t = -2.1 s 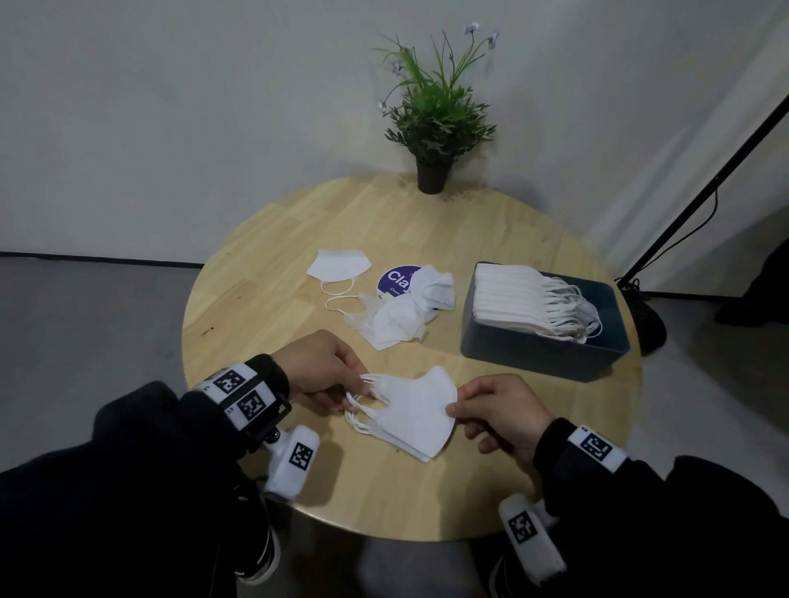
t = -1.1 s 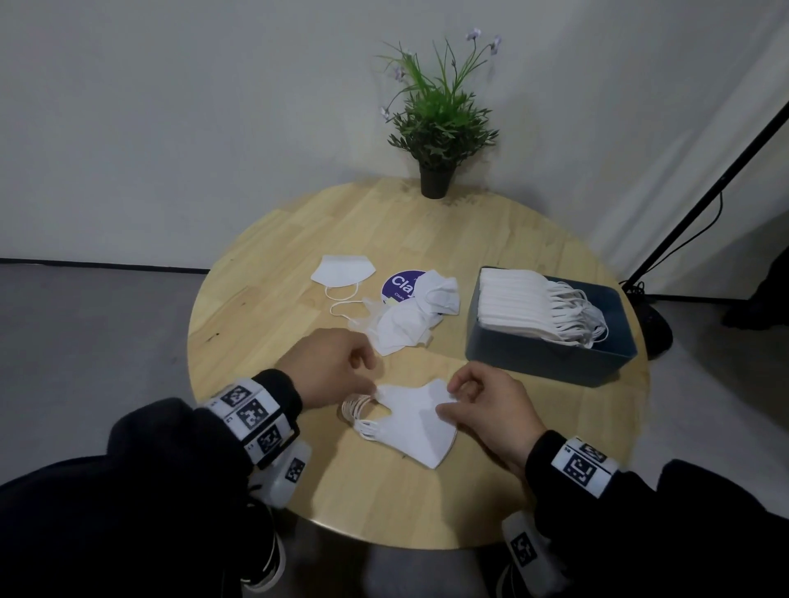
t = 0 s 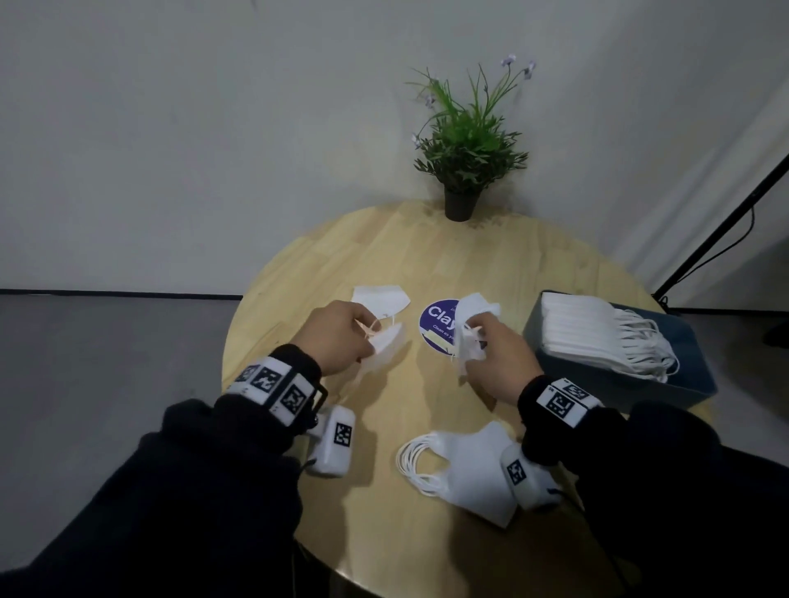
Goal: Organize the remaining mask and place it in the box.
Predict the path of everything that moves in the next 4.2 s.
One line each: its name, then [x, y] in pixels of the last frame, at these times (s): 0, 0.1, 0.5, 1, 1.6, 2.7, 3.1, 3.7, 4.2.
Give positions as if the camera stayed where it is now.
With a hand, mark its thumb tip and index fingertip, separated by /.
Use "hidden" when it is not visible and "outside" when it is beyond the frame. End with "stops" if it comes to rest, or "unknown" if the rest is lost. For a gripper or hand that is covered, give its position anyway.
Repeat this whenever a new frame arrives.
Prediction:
white face mask: [383, 345] [382, 345] [407, 341] [422, 341] [460, 362] [545, 396] [541, 383] [501, 389] [495, 394]
white face mask: [466, 346] [446, 358] [439, 377] hidden hidden [447, 345] [458, 327] [476, 375] [483, 383]
left hand: [368, 347]/[378, 336] [357, 341]/[373, 329] [404, 294]/[400, 307] [338, 331]/[329, 321] [413, 334]/[386, 311] [435, 356]/[417, 354] [445, 330]/[436, 283] [457, 388]/[485, 372] [474, 366]/[474, 358]
right hand: [472, 363]/[466, 332] [468, 362]/[457, 323] [442, 357]/[424, 352] [437, 331]/[446, 323] [478, 351]/[473, 353] [543, 358]/[545, 369] [543, 349]/[541, 357] [507, 347]/[491, 347] [498, 372]/[489, 361]

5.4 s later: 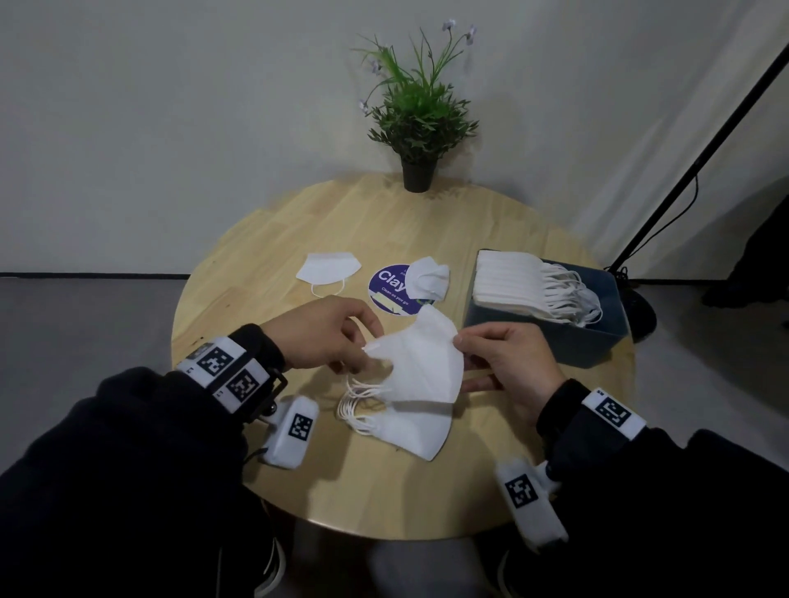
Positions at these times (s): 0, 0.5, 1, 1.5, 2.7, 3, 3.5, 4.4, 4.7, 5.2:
white face mask: [422, 363] [413, 406] [414, 410] hidden hidden hidden hidden hidden hidden hidden
white face mask: [419, 360] [413, 406] [414, 410] hidden hidden hidden hidden hidden hidden hidden
white face mask: [328, 268] [328, 268] [328, 268] [328, 268] [319, 280] [348, 278] [395, 304] [387, 314] [390, 314] [410, 358]
white face mask: [427, 279] [427, 279] [427, 279] [427, 279] [407, 304] [433, 297] [405, 319] [392, 317] [394, 317] [411, 358]
left hand: [367, 366]/[374, 342] [352, 390]/[355, 377] [360, 392]/[360, 385] [391, 368]/[398, 365] [294, 263]/[304, 261] [324, 252]/[339, 240] [381, 280]/[377, 243] [373, 270]/[375, 278] [375, 269]/[377, 279] [353, 349]/[354, 330]
right hand: [456, 341]/[453, 345] [446, 405]/[454, 398] [444, 408]/[457, 401] [428, 360]/[433, 362] [410, 283]/[419, 297] [434, 289]/[425, 293] [404, 294]/[395, 287] [412, 298]/[410, 297] [416, 294]/[416, 294] [444, 349]/[445, 348]

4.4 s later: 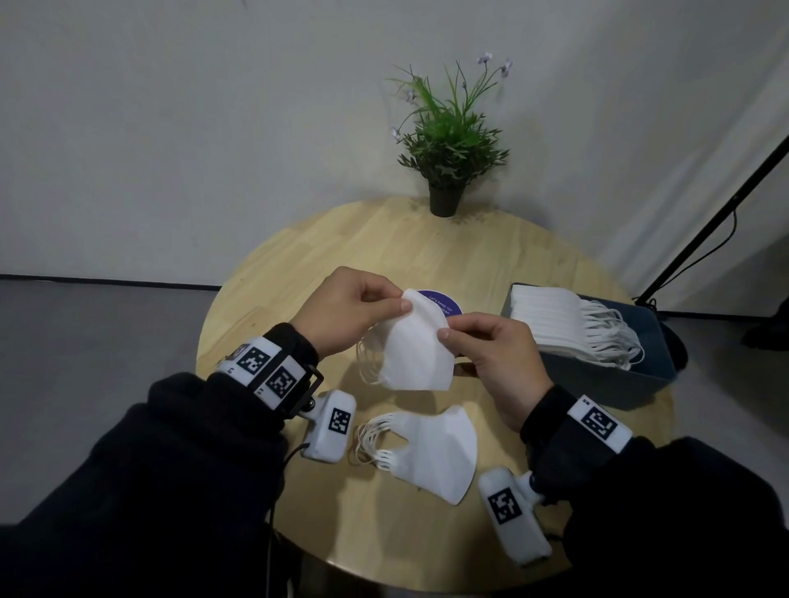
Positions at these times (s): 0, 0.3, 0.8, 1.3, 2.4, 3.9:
stack of white masks: [434, 453] [434, 453] [434, 453] [434, 453] [439, 454] [655, 350]
white face mask: [414, 345] [418, 346] [435, 393] [436, 449] hidden hidden
white face mask: [418, 348] [420, 348] [435, 393] [436, 448] hidden hidden
left hand: [404, 303]/[406, 311] [406, 302]/[407, 312] [379, 381]/[381, 361] [383, 416]/[391, 417] [415, 456]/[432, 411] [641, 331]/[641, 349]
right hand: [443, 333]/[440, 331] [447, 330]/[446, 329] [474, 387]/[475, 386] [474, 455]/[481, 441] [465, 445]/[469, 402] [672, 325]/[671, 326]

